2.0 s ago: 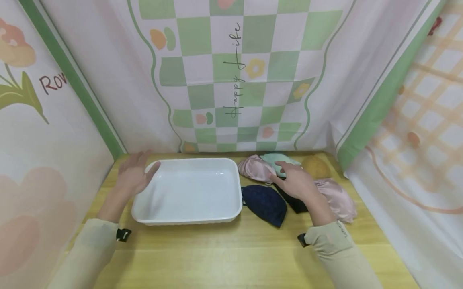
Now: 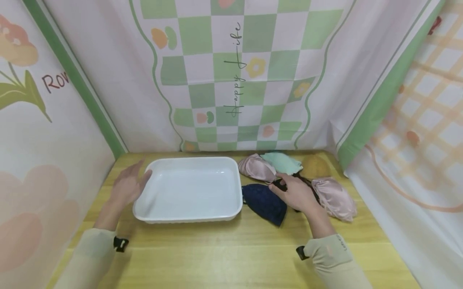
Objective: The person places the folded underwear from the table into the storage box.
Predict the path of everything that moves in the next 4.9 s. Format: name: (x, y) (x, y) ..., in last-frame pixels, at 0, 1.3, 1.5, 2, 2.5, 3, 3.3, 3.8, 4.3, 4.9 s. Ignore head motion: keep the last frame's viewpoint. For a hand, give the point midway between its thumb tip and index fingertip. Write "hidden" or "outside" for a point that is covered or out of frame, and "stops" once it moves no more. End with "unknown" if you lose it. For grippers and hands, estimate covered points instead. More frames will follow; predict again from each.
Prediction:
left hand: (155, 164) (156, 171) (157, 171) (158, 172) stops
right hand: (282, 179) (280, 185) (279, 186) (280, 187) (280, 187) (280, 188) (279, 189) (278, 193) (277, 198) (279, 200)

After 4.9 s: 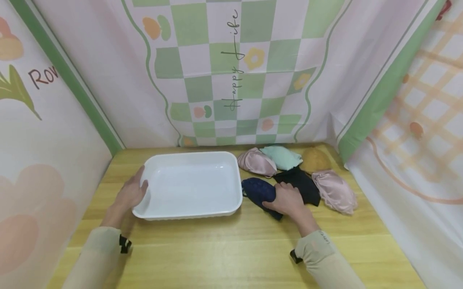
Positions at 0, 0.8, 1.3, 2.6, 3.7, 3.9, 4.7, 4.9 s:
navy blue folded bra: (263, 195) (268, 181) (253, 171) (215, 180) (208, 198) stops
right hand: (279, 195) (285, 185) (269, 173) (235, 185) (223, 196) (223, 195) (230, 182) (231, 179)

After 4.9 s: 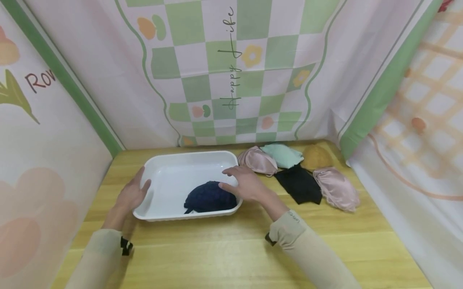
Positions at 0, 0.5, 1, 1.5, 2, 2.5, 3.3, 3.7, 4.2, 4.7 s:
right hand: (231, 178) (235, 176) (244, 173) (253, 171) (260, 172) (269, 170) (284, 167) (291, 166) (299, 168) (305, 170)

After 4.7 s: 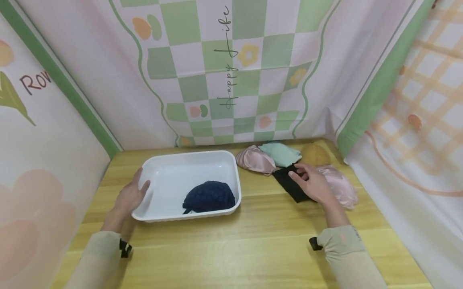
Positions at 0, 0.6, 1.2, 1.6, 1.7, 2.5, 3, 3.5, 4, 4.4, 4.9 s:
black folded bra: (295, 184) (295, 184) (295, 184) (294, 180) (294, 180) (294, 180) (293, 176) (286, 169) (279, 163) (272, 161) (264, 159)
right hand: (302, 168) (307, 173) (308, 177) (306, 179) (306, 179) (308, 183) (304, 179) (298, 172) (292, 168) (288, 166) (279, 164)

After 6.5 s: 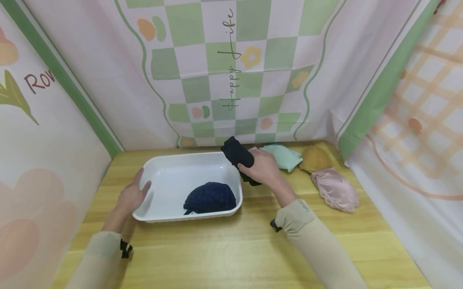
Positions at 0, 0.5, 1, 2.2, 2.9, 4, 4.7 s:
black folded bra: (240, 157) (230, 158) (222, 159) (209, 167) (212, 172) stops
right hand: (252, 161) (244, 163) (236, 162) (223, 167) (226, 166) (232, 160) (240, 156)

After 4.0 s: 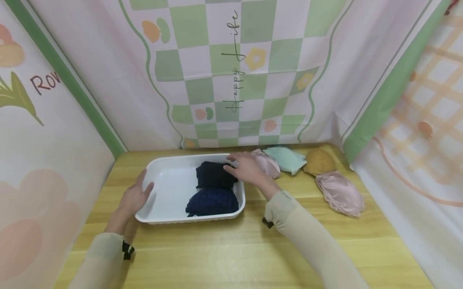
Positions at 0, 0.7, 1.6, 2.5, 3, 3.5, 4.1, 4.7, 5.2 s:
pink satin folded bra: (265, 164) (265, 164) (265, 164) (265, 164) (265, 164) (265, 164) (255, 157) (255, 159) (258, 161)
right hand: (235, 162) (243, 158) (254, 157) (261, 155) (265, 154) (269, 154) (270, 162) (272, 167) (272, 168)

